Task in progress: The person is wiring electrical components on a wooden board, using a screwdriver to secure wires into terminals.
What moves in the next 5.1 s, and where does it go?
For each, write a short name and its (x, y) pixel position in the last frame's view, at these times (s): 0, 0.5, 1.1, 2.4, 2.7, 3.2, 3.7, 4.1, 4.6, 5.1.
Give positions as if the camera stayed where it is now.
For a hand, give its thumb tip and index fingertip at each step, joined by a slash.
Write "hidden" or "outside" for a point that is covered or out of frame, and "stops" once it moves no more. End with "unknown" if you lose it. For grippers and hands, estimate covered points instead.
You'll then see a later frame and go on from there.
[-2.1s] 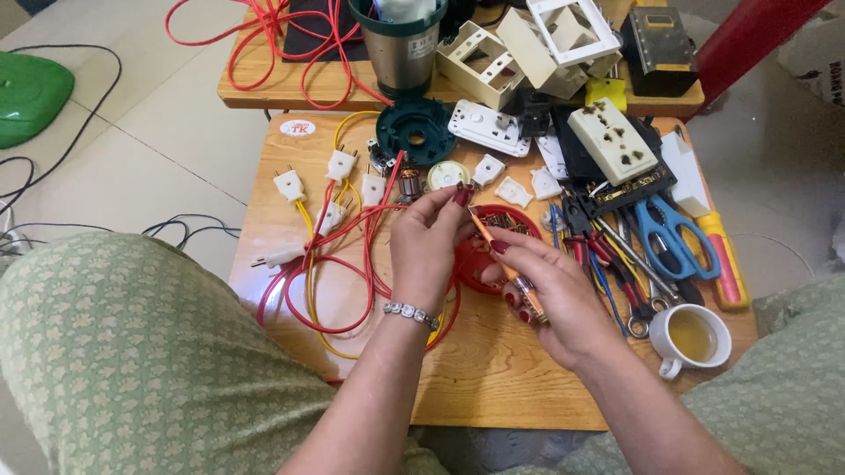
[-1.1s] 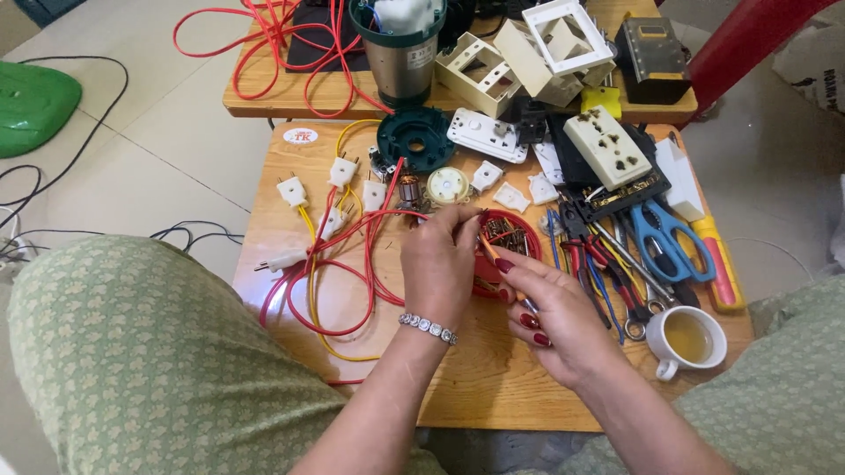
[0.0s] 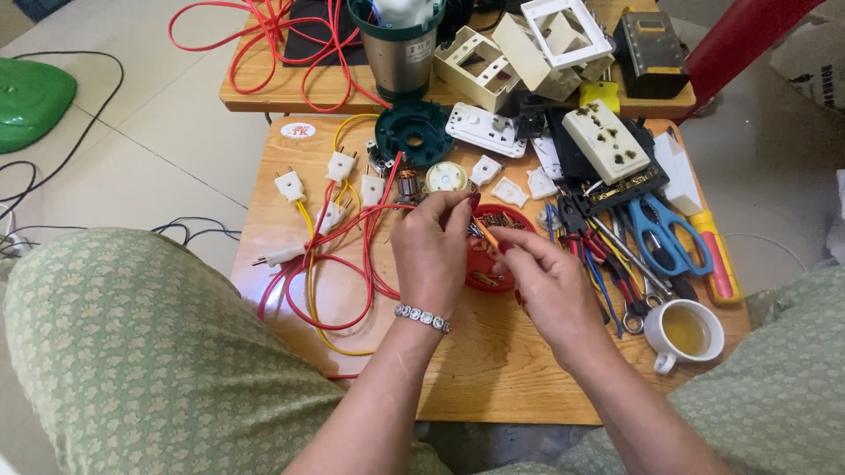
left hand: (465, 209)/(472, 196) (464, 207)/(469, 193) (469, 211)/(473, 201) (467, 205)/(472, 193) (457, 197)/(461, 181) (461, 202)/(466, 186) stops
right hand: (511, 257)/(492, 231) (505, 264)/(491, 232) (509, 260)/(491, 252) (504, 260)/(491, 236) (499, 265)/(492, 232) (500, 266)/(489, 230) (498, 267)/(490, 228) (503, 264)/(491, 233) stops

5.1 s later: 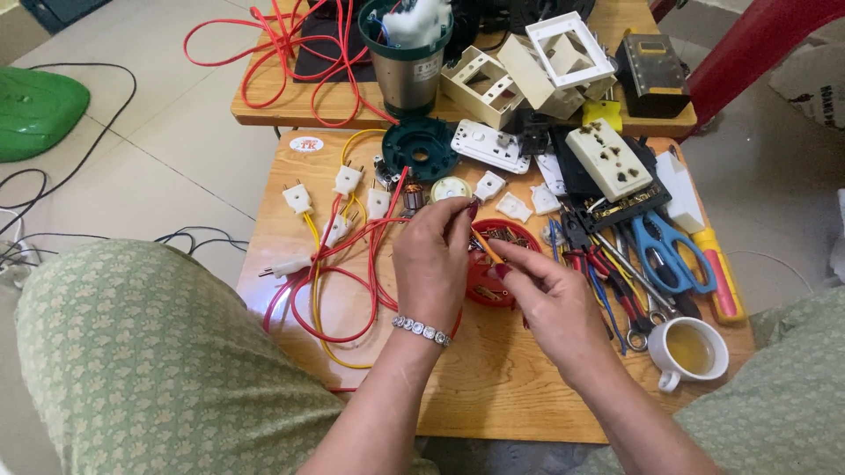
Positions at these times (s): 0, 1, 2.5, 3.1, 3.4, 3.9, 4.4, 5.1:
orange tester screwdriver: (499, 263) (500, 260) (507, 262) (525, 255) (541, 264) (535, 259) (544, 258) (545, 259)
small metal plug pin: (471, 210) (470, 208) (476, 209) (438, 200) (428, 202) (447, 212) (459, 213) hidden
red electrical wire: (456, 311) (456, 311) (456, 311) (456, 311) (450, 285) (449, 284) (461, 295) (468, 293)
left hand: (465, 212)/(473, 199) (466, 210)/(471, 197) (473, 210)/(478, 196) (461, 212)/(460, 198) (451, 214)/(448, 200) (439, 212)/(436, 205) (451, 210)/(449, 185) (524, 231)/(526, 221)
right hand: (508, 278)/(494, 248) (513, 273)/(495, 244) (504, 277)/(503, 244) (505, 275)/(498, 243) (503, 270)/(498, 243) (499, 254)/(498, 236) (505, 243)/(514, 241) (504, 245)/(510, 244)

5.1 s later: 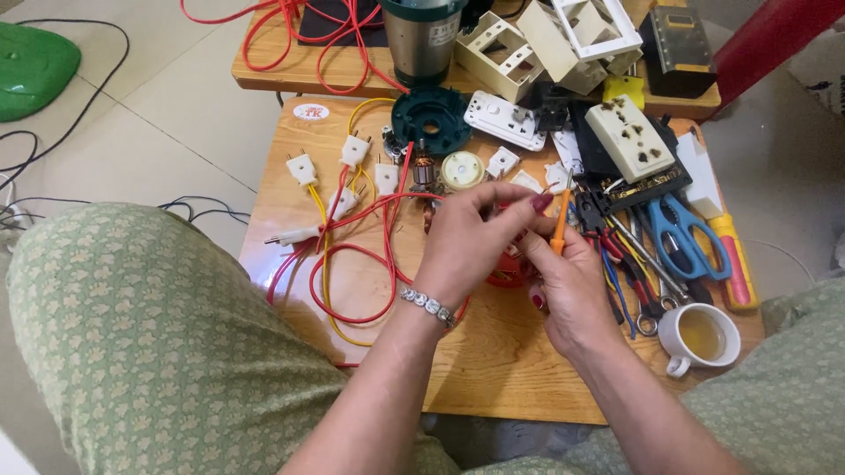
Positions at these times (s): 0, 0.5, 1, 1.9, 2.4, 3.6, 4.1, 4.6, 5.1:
orange tester screwdriver: (557, 243) (598, 223) (592, 226) (579, 231) (576, 227) (584, 233) (578, 236) (577, 234) (531, 256)
red electrical wire: (488, 273) (513, 281) (525, 274) (525, 276) (527, 273) (529, 273) (528, 273) (521, 272) (485, 264)
left hand: (539, 212)/(540, 203) (515, 223)/(525, 215) (526, 237)/(529, 232) (529, 262)/(525, 255) (528, 260)/(525, 252) (528, 252)/(522, 246) (527, 249)/(523, 246) (516, 236)/(514, 234) (516, 213)/(510, 213)
right hand: (516, 227)/(521, 227) (553, 209)/(555, 194) (559, 225)/(555, 224) (547, 234)/(561, 268) (553, 247)/(558, 265) (549, 231)/(548, 236) (546, 234)/(544, 242) (540, 215)/(535, 220) (490, 256)/(491, 240)

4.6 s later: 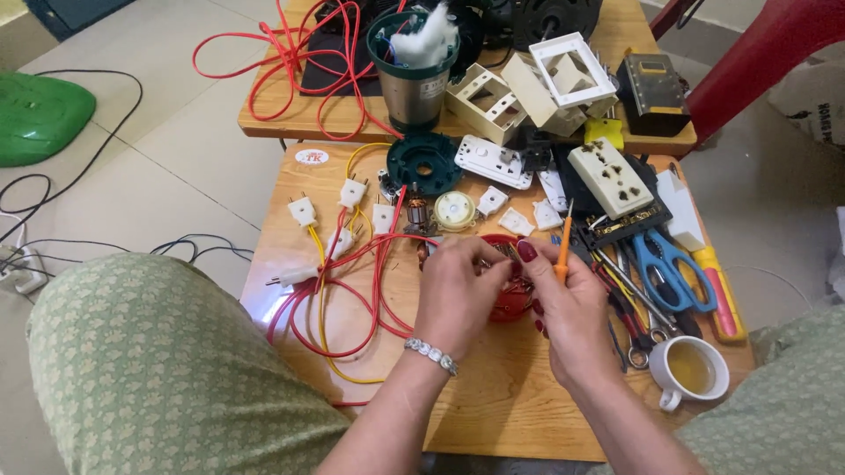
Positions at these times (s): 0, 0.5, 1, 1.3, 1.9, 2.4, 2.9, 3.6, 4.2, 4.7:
orange tester screwdriver: (561, 267) (520, 287) (529, 284) (532, 282) (528, 281) (521, 282) (519, 282) (522, 281) (527, 279) (534, 279)
red electrical wire: (510, 303) (476, 296) (465, 302) (470, 304) (470, 307) (470, 315) (472, 317) (474, 320) stops
left hand: (505, 269)/(502, 266) (503, 247)/(498, 246) (454, 228)/(458, 217) (468, 228)/(464, 211) (446, 219)/(443, 210) (444, 214)/(445, 211) (447, 213)/(448, 209) (458, 217)/(458, 212) (461, 222)/(462, 218) (461, 234)/(467, 225)
right hand: (525, 248)/(521, 253) (481, 288)/(481, 272) (493, 277)/(496, 272) (499, 270)/(502, 270) (493, 270)/(497, 270) (490, 279)/(491, 285) (487, 280)/(488, 288) (489, 279)/(489, 283) (490, 278)/(489, 277) (490, 281)/(491, 275)

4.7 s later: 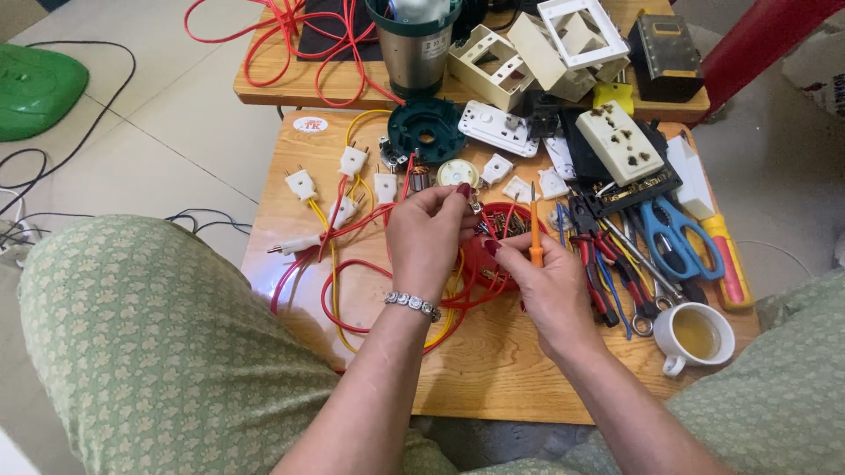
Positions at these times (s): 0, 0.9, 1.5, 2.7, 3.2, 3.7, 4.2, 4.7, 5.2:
orange tester screwdriver: (536, 249) (529, 253) (529, 253) (526, 254) (520, 255) (525, 255) (524, 251) (517, 230) (524, 228)
small metal plug pin: (474, 205) (475, 206) (474, 214) (474, 216) (471, 214) (474, 212) (469, 201) (461, 182) (465, 186)
red electrical wire: (479, 293) (479, 291) (480, 294) (477, 293) (474, 291) (474, 289) (465, 287) (460, 287) (460, 280)
left hand: (462, 202)/(468, 194) (470, 211)/(466, 202) (465, 205)/(459, 206) (462, 212)/(460, 207) (460, 215)/(460, 210) (459, 205)/(458, 202) (454, 190)/(451, 194) (449, 179)/(448, 172) (453, 179)/(454, 175)
right hand: (491, 251)/(492, 246) (498, 261)/(497, 253) (497, 258)/(498, 252) (491, 261)/(492, 241) (492, 263)/(487, 242) (499, 268)/(492, 246) (496, 262)/(494, 233) (523, 248)/(510, 209) (529, 245)/(519, 214)

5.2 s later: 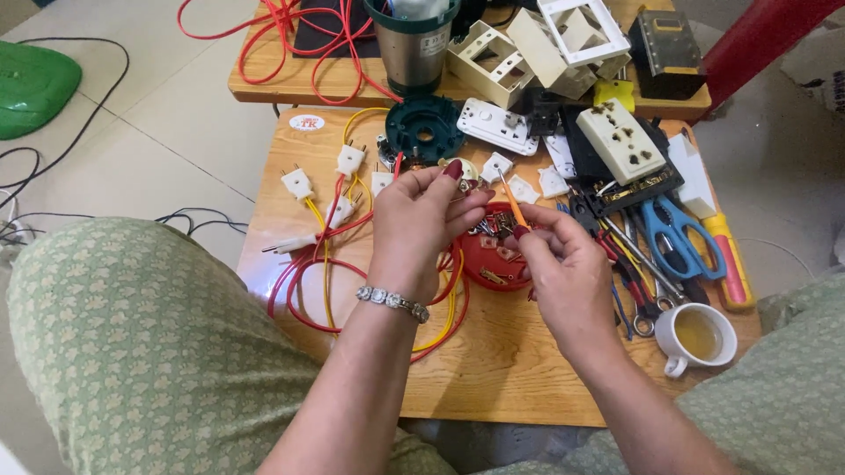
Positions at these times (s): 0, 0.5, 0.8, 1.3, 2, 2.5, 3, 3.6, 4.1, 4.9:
orange tester screwdriver: (523, 226) (502, 235) (502, 238) (509, 246) (506, 240) (500, 240) (505, 237) (500, 239) (501, 238) (512, 238)
red electrical wire: (459, 278) (462, 284) (460, 284) (463, 290) (463, 294) stops
right hand: (528, 243)/(518, 212) (510, 251)/(496, 227) (509, 254)/(495, 230) (516, 248)/(498, 230) (518, 255)/(500, 237) (509, 255)/(493, 232) (518, 250)/(501, 231) (513, 253)/(495, 233) (510, 253)/(496, 228) (518, 251)/(497, 225)

